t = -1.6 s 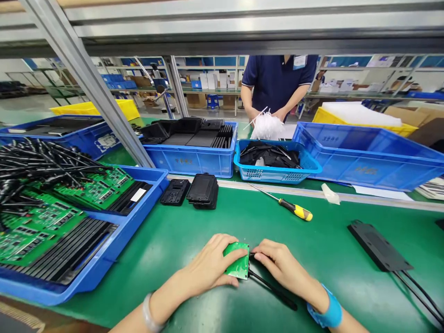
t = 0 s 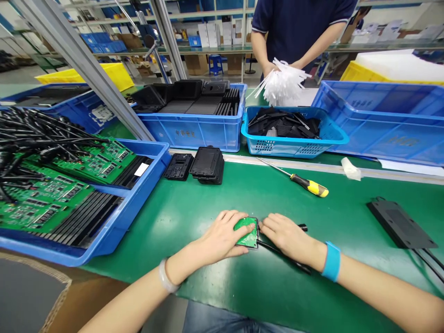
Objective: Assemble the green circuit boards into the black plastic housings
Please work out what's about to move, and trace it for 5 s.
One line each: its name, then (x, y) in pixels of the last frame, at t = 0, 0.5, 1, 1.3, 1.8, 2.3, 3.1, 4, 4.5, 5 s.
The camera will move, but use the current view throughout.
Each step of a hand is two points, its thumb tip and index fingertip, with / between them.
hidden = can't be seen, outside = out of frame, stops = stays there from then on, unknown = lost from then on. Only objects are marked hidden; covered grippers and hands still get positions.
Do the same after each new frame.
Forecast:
green circuit board with black cables: (246, 232) (247, 232) (247, 231) (247, 231) (247, 232) (246, 231) (245, 234) (256, 225) (250, 220) (250, 217)
black plastic housing base: (247, 234) (248, 235) (247, 234) (248, 234) (248, 235) (247, 234) (246, 235) (248, 228) (249, 224) (249, 221)
left hand: (248, 254)/(254, 228) (249, 254)/(254, 228) (248, 254)/(252, 227) (250, 254)/(253, 227) (250, 252)/(253, 227) (249, 251)/(254, 231) (251, 256)/(251, 233) (261, 243)/(264, 228) (274, 281)/(266, 226) (282, 255)/(267, 227)
right hand: (263, 231)/(262, 234) (268, 239)/(265, 243) (266, 243)/(262, 240) (265, 240)/(263, 244) (262, 227)/(259, 227) (263, 230)/(257, 227) (264, 235)/(257, 239) (265, 240)/(263, 224) unknown

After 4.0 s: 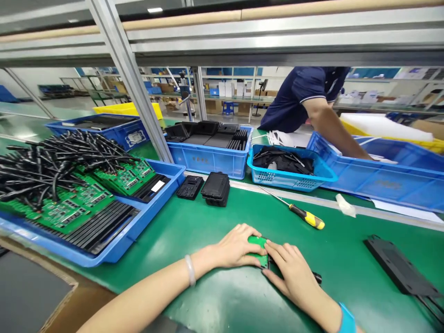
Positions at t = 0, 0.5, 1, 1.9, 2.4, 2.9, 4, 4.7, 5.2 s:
green circuit board with black cables: (257, 250) (252, 244) (252, 242) (253, 249) (254, 254) (258, 246) (255, 248) (291, 221) hidden
black plastic housing base: (250, 251) (251, 247) (251, 245) (252, 253) (253, 259) (258, 249) (254, 251) (292, 222) (272, 240)
black plastic housing cover: (216, 185) (216, 185) (216, 185) (216, 185) (216, 185) (216, 185) (220, 178) (256, 228) (266, 238)
yellow and black screwdriver: (298, 212) (298, 212) (293, 216) (240, 246) (295, 245) (286, 261) (304, 214) stops
left hand: (262, 268)/(265, 254) (274, 314)/(267, 252) (283, 286)/(269, 254) unknown

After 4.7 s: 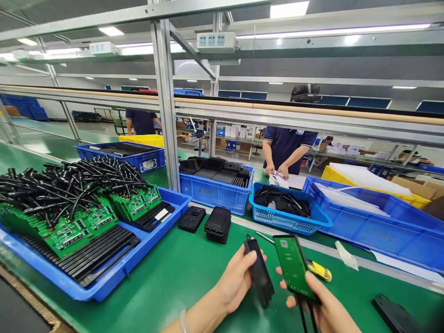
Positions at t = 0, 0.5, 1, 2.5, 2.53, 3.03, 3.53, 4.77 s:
black plastic housing base: (293, 266) (276, 284) (271, 288) (271, 289) (275, 293) (297, 293) (406, 324) outside
black plastic housing cover: (258, 270) (268, 283) (272, 279) (273, 285) (277, 288) (300, 286) (408, 318) (424, 332)
blue plastic bin: (371, 224) (371, 224) (371, 224) (371, 224) (371, 224) (371, 224) (371, 224) (383, 216)
left hand: (256, 253)/(259, 247) (274, 302)/(263, 247) (273, 283)/(271, 265) (264, 287)/(279, 279) (261, 283)/(279, 280) (275, 298)/(292, 285) (274, 316)/(287, 298) (343, 201)/(339, 196)
right hand: (304, 271)/(282, 262) (276, 322)/(268, 269) (290, 300)/(268, 271) (291, 294)/(283, 283) (292, 295)/(283, 282) (302, 317)/(303, 275) outside/(407, 312) (369, 256)/(370, 253)

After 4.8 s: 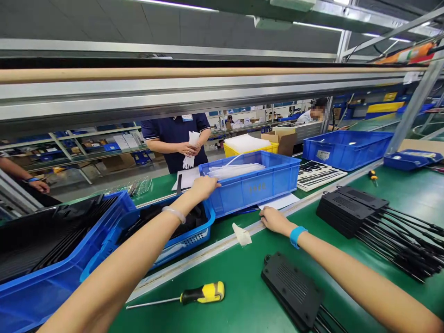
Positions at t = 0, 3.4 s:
blue plastic bin: (250, 182) (265, 188)
white paper sheet: (280, 203) (333, 255)
blue pen: (250, 211) (372, 327)
left hand: (220, 186)/(217, 181) (244, 215)/(243, 197)
right hand: (258, 221)/(259, 216) (372, 310)/(352, 307)

